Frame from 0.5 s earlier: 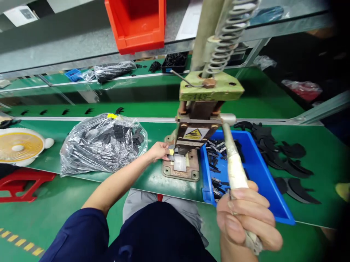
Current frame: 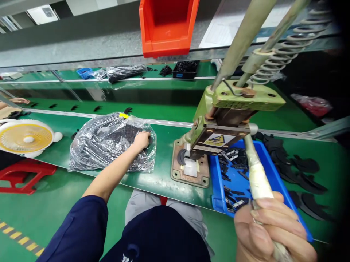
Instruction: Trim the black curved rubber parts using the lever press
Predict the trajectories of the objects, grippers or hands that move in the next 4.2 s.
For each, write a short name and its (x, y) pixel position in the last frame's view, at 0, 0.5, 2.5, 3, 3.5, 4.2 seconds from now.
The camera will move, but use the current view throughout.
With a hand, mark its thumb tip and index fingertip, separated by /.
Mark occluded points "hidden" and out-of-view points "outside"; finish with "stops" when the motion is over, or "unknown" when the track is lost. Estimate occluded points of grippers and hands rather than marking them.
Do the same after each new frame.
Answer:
tape-wrapped press lever: (260, 185) (259, 186) hidden (251, 181) (277, 172) (330, 152)
black curved rubber part: (181, 156) (181, 156) hidden hidden (183, 158) (177, 176)
black curved rubber part: (149, 136) (155, 144) hidden hidden (184, 153) (178, 175)
left hand: (147, 139)/(151, 139) (151, 144)/(156, 144) unknown

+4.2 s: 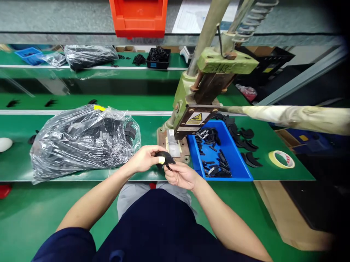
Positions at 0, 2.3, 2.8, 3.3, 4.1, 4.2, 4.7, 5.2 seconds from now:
black curved rubber part: (166, 159) hidden (122, 102) stops
small black strip insert: hidden hidden hidden (178, 165) (173, 174) (173, 174) (176, 172) (178, 178)
right hand: (168, 165)/(165, 169) (202, 146)/(203, 148) unknown

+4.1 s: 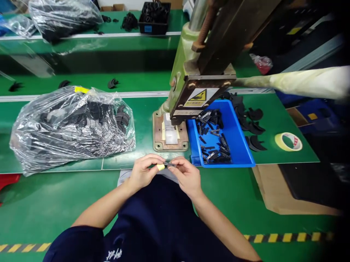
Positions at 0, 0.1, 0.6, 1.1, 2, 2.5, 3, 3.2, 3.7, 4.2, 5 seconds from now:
tape-wrapped press lever: (293, 82) (293, 82) (293, 82) (293, 82) (293, 82) (293, 82) (308, 114) (247, 135) (234, 137) stops
small black strip insert: (167, 164) (167, 164) (171, 162) (173, 169) (167, 125) hidden hidden hidden hidden hidden hidden
black curved rubber part: hidden hidden hidden hidden hidden hidden hidden hidden hidden (122, 112) (143, 131)
left hand: (163, 165)/(164, 166) (162, 166)/(164, 166) (163, 169)/(167, 168) (164, 167)/(173, 165) (165, 127)/(165, 129) (167, 129)/(169, 128) (167, 130)/(169, 129) (167, 130)/(169, 129) (140, 126)/(144, 124) (120, 117)/(122, 116) (139, 129)/(144, 129)
right hand: (169, 167)/(170, 164) (169, 168)/(170, 164) (170, 165)/(168, 162) (176, 167)/(166, 165) (227, 160)/(214, 158) (330, 143)/(305, 126) unknown

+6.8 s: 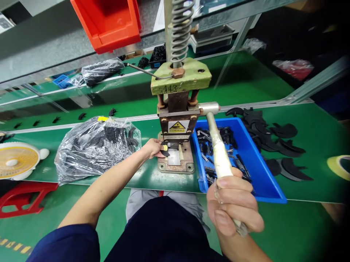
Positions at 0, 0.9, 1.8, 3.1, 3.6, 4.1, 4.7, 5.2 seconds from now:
tape-wrapped press lever: (222, 162) (228, 165) (225, 165) hidden (222, 164) (248, 152) (306, 123) (286, 122)
black curved rubber part: (165, 150) (162, 149) (162, 149) (169, 151) (170, 153) (166, 151) (162, 150) (155, 165)
black curved rubber part: hidden (133, 137) (144, 144) (168, 145) (170, 147) (167, 146) (163, 145) (159, 161)
left hand: (170, 146)/(166, 147) (131, 143)/(136, 139) (144, 144)/(146, 143) (168, 149)/(170, 143) (168, 147)/(170, 141) unknown
right hand: (221, 206)/(227, 215) (219, 205)/(224, 210) (217, 202)/(220, 212) unknown

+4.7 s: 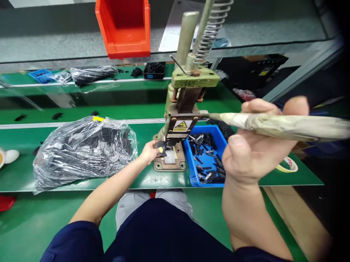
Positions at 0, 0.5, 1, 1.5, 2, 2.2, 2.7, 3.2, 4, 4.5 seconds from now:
tape-wrapped press lever: (262, 124) (251, 125) stops
black curved rubber part: (161, 148) (158, 159) (161, 166) (159, 161) (129, 113) (123, 111) stops
black curved rubber part: (161, 145) (160, 158) (164, 165) (164, 161) hidden hidden hidden hidden hidden hidden
small black strip insert: hidden hidden hidden hidden hidden hidden hidden (197, 162) (179, 180) (173, 181)
left hand: (165, 151)/(163, 144) (160, 162)/(162, 157) (163, 167)/(167, 166) (159, 164)/(158, 163) (130, 116)/(129, 116) (125, 110)/(124, 112) (124, 114)/(120, 111) (134, 132)/(132, 127) (174, 180)/(176, 180) (169, 182)/(171, 180)
right hand: (235, 141)/(290, 108) (165, 164)/(162, 169) (163, 173)/(160, 176) (166, 169)/(160, 172) (201, 157)/(202, 155) (200, 160)/(201, 153) (197, 159)/(194, 159) (194, 161)/(195, 159) (181, 183)/(182, 178) (176, 185)/(177, 181)

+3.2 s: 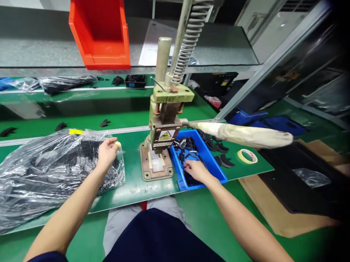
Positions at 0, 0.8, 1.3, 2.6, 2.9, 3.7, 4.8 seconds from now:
tape-wrapped press lever: (235, 133) (235, 133) (235, 133) (235, 133) (223, 135) (200, 160) (198, 162)
small black strip insert: (184, 167) (169, 189) (164, 190) (153, 154) hidden hidden hidden
black curved rubber part: hidden hidden hidden hidden hidden (113, 159) (130, 159)
left hand: (119, 144)/(117, 138) (164, 190)/(166, 189) (160, 192)/(161, 190) (151, 159)/(154, 158) (150, 159)/(155, 157) (117, 164)/(113, 163) (134, 163)/(130, 156)
right hand: (181, 166)/(182, 164) (171, 192)/(172, 186) (167, 194)/(167, 190) (223, 151)/(230, 136) (268, 154)/(244, 143) (202, 187)/(203, 189) (202, 186)/(201, 192)

